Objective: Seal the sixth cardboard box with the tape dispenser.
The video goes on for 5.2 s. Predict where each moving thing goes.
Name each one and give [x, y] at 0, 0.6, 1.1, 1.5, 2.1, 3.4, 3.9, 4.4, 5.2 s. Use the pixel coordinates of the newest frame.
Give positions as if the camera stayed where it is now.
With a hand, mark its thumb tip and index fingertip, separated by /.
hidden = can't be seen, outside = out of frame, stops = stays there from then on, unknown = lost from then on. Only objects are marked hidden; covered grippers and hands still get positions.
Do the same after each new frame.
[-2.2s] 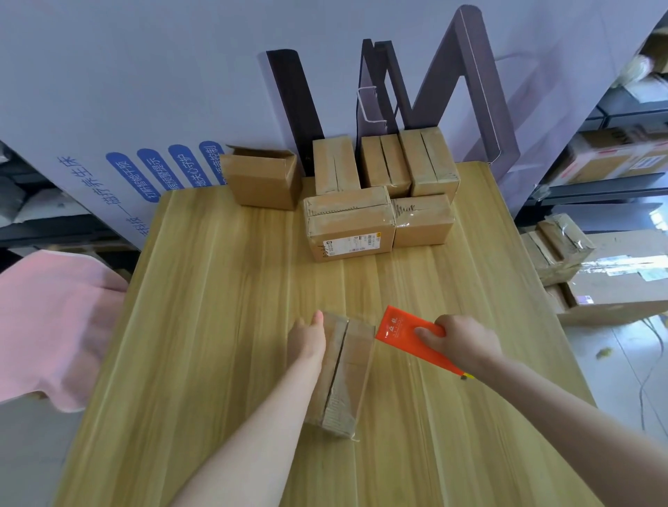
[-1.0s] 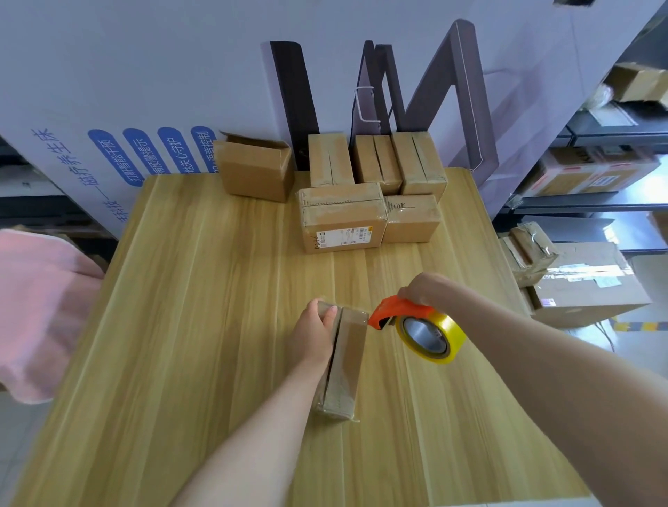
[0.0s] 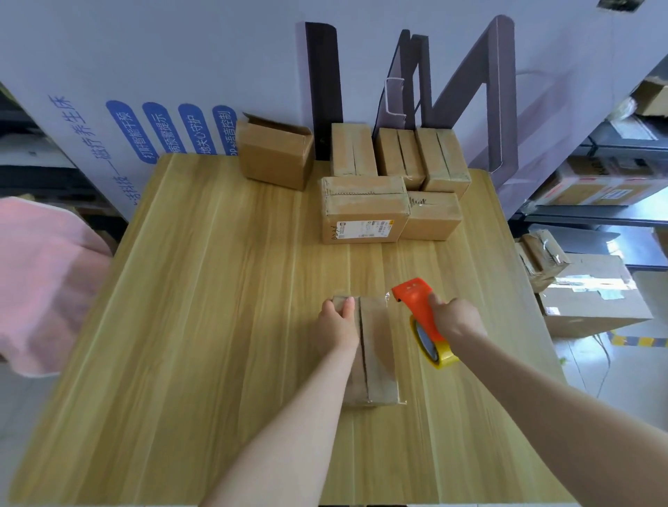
orange tape dispenser: [425, 317] [428, 325] [437, 330] [426, 318] [439, 327] [423, 284] hidden hidden [375, 218]
small cardboard box: [369, 351] [391, 366] [389, 365] [393, 368] [390, 366] [340, 299] [301, 250] [258, 196] [258, 196]
small cardboard box: [276, 153] [276, 153] [276, 153] [276, 153] [276, 153] [276, 153] [276, 153] [267, 176] [246, 234]
left hand: [345, 297]/[338, 309] [356, 327]/[367, 306] [361, 315]/[376, 298] [362, 335]/[358, 314] [362, 318]/[378, 320] [291, 302]/[265, 296] unknown
right hand: [436, 291]/[442, 319] [456, 305]/[439, 339] [467, 312]/[448, 343] [451, 303]/[436, 337] [465, 314]/[446, 344] [443, 267]/[429, 299] unknown

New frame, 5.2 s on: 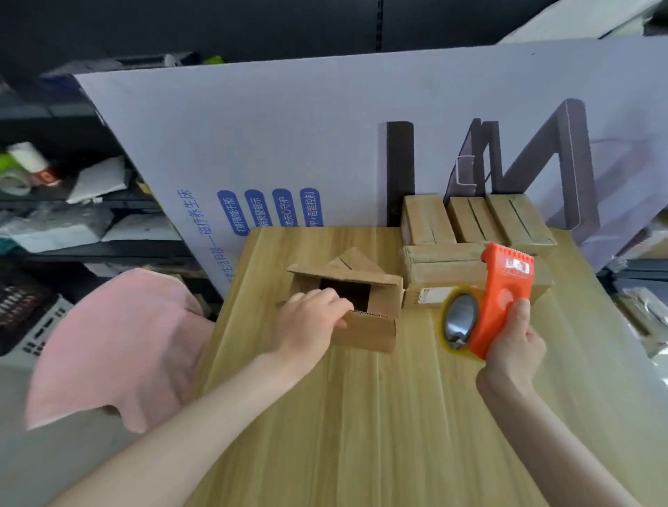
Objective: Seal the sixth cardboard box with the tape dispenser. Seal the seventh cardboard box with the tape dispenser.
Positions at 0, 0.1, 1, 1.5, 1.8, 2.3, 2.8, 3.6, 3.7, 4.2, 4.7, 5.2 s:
orange tape dispenser: [493, 301] [510, 316] [462, 304] [452, 283] [455, 286] [477, 303] [564, 359] [617, 350] [621, 339] [609, 335] [587, 341] [616, 445]
small cardboard box: [353, 263] [353, 263] [362, 279] [387, 229] [394, 229] stops
small cardboard box: [350, 309] [361, 348] [381, 415] [381, 415] [381, 415] [381, 415] [434, 448] [459, 451] stops
left hand: [331, 328]/[346, 319] [348, 375]/[363, 365] [378, 306]/[368, 279] [374, 245]/[389, 224] [378, 245]/[396, 225] [407, 312]/[406, 301] [456, 413]/[450, 431] [534, 258]/[545, 286] [557, 235]/[576, 265] [544, 280]/[534, 271] [491, 273]/[495, 273] [376, 380]/[376, 380]
right hand: [523, 299]/[503, 326] [541, 312]/[519, 343] [489, 292]/[476, 323] [478, 272]/[457, 295] [480, 274]/[462, 299] [502, 294]/[488, 319] [593, 344]/[585, 383] [647, 332]/[625, 359] [654, 323]/[632, 350] [645, 319]/[621, 343] [614, 327]/[623, 364] [608, 422]/[666, 454]

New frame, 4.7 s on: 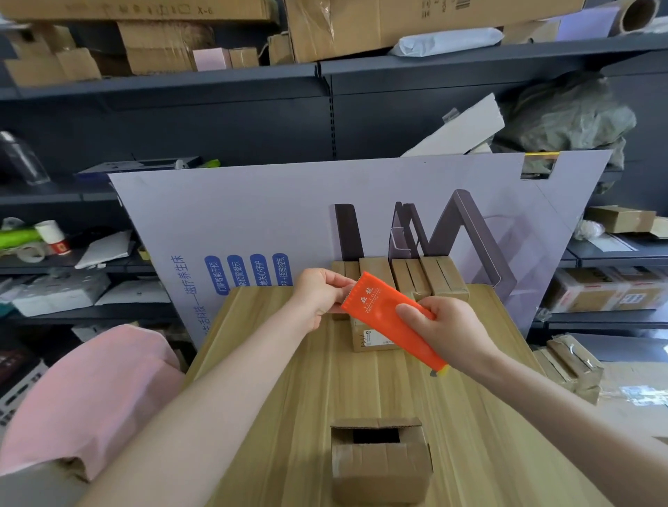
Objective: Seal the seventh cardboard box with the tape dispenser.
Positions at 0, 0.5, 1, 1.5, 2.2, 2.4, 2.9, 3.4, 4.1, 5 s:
orange tape dispenser: [388, 317] [452, 409] [444, 426] [437, 437] [436, 442] [436, 444] [437, 451] [489, 452] [465, 455] [445, 375]
small cardboard box: [380, 461] [380, 461] [380, 461] [380, 461] [380, 461] [379, 460] [379, 460] [383, 452] [384, 451] [366, 463]
left hand: [354, 288]/[353, 287] [300, 380]/[299, 379] [305, 418]/[309, 415] [307, 442]/[309, 440] [310, 443]/[299, 445] [338, 439]/[332, 439] [385, 427]/[386, 425] [388, 424]/[385, 429] [410, 439]/[388, 430] [392, 335]/[412, 345]
right hand: [398, 307]/[409, 330] [446, 393]/[479, 411] [431, 410]/[459, 419] [421, 420]/[445, 424] [424, 425]/[447, 431] [425, 425]/[449, 435] [432, 436]/[456, 448] [481, 436]/[496, 443] [438, 425]/[457, 434] [456, 366]/[457, 386]

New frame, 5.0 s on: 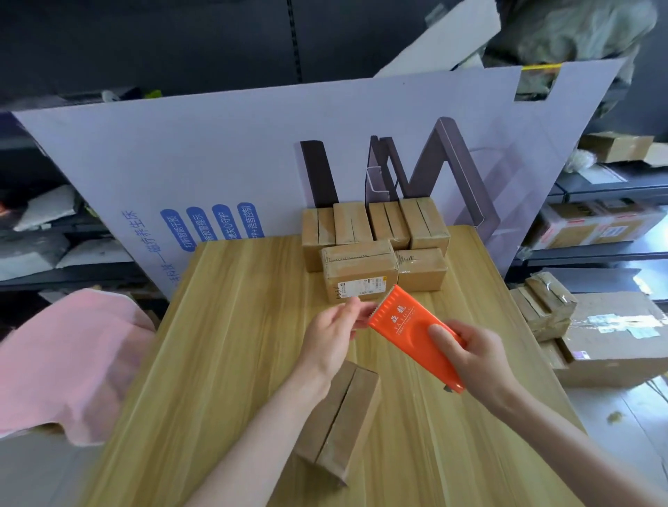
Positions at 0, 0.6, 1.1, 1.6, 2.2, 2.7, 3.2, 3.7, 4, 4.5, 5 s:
orange tape dispenser: [415, 335] [398, 336] [426, 352] [435, 388] [412, 384] [402, 367] [400, 365] [391, 379] stops
small cardboard box: [340, 422] [340, 422] [340, 422] [340, 422] [340, 422] [352, 426] [367, 418] [369, 420] [376, 419] [371, 429] [370, 426]
left hand: [355, 296]/[379, 305] [357, 304]/[359, 305] [307, 306]/[311, 300] [323, 341]/[322, 344] [323, 357]/[311, 362] [337, 373]/[327, 366] [336, 372]/[329, 375] [342, 373]/[334, 369] [348, 381]/[354, 360] [339, 386]/[354, 359] [337, 382]/[359, 372]
right hand: [428, 326]/[429, 346] [415, 329]/[413, 348] [437, 346]/[446, 365] [433, 369]/[454, 389] [413, 366]/[436, 384] [396, 347]/[405, 360] [402, 348]/[422, 372] [405, 353]/[411, 388] [405, 352]/[407, 388] stops

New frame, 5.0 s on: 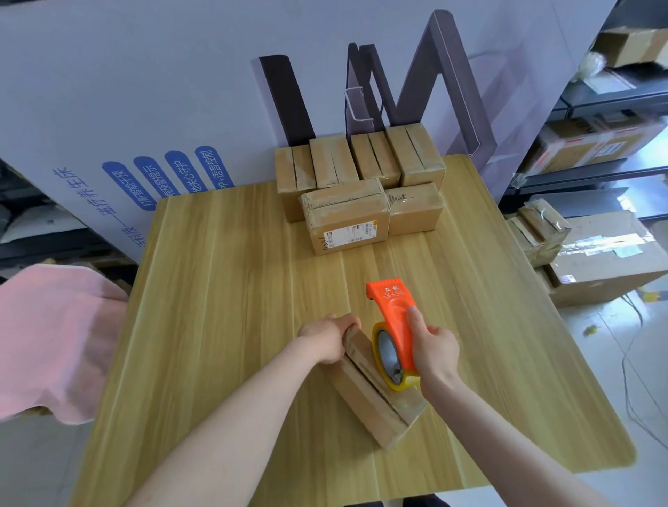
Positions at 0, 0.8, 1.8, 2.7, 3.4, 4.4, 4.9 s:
orange tape dispenser: [395, 331] [432, 329] [419, 303] [421, 302] [440, 316] [445, 333] [424, 322]
small cardboard box: [374, 385] [376, 331] [375, 334] [361, 377] stops
left hand: [334, 342]/[356, 328] [341, 319]/[308, 297] [358, 319]/[332, 291] [340, 247]/[359, 269] [286, 262]/[287, 254] [337, 313]/[336, 318] [345, 319]/[338, 307]
right hand: [413, 305]/[410, 340] [452, 305]/[451, 342] [433, 282]/[436, 316] [440, 288]/[435, 313] [453, 302]/[466, 327] [441, 313]/[465, 327] [423, 304]/[444, 316]

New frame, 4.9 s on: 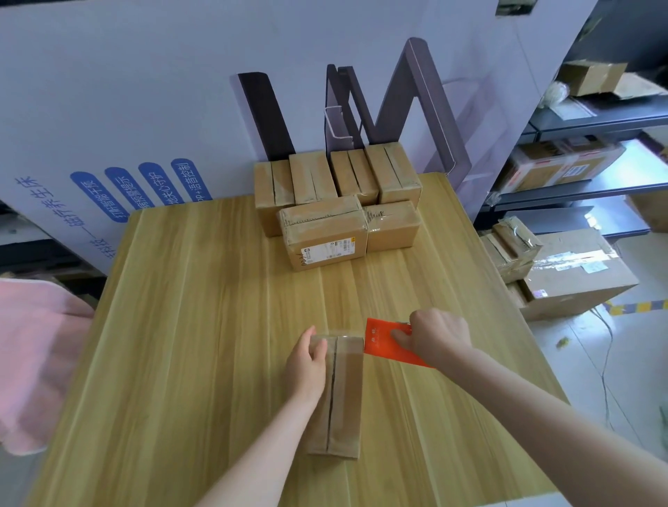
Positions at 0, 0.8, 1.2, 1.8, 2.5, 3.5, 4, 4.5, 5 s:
orange tape dispenser: [399, 343] [405, 344] [398, 366] [398, 332] [392, 340] [390, 343] [390, 347] [388, 337] [365, 300]
small cardboard box: [335, 395] [333, 394] [339, 392] [367, 379] [364, 380] [367, 380] [363, 381] [355, 374] [232, 322]
left hand: [320, 340]/[314, 326] [318, 338]/[312, 328] [319, 337]/[314, 327] [324, 355]/[321, 368] [341, 328]/[343, 320] [334, 348]/[334, 324] [334, 376]/[311, 370] [319, 372]/[315, 368] [208, 348]/[213, 366]
right hand: [397, 324]/[418, 336] [388, 312]/[408, 323] [387, 344]/[404, 351] [420, 315]/[417, 353] [412, 326]/[409, 361] [402, 327]/[398, 364] [410, 329]/[407, 366] [407, 317]/[400, 351] [384, 280]/[384, 314]

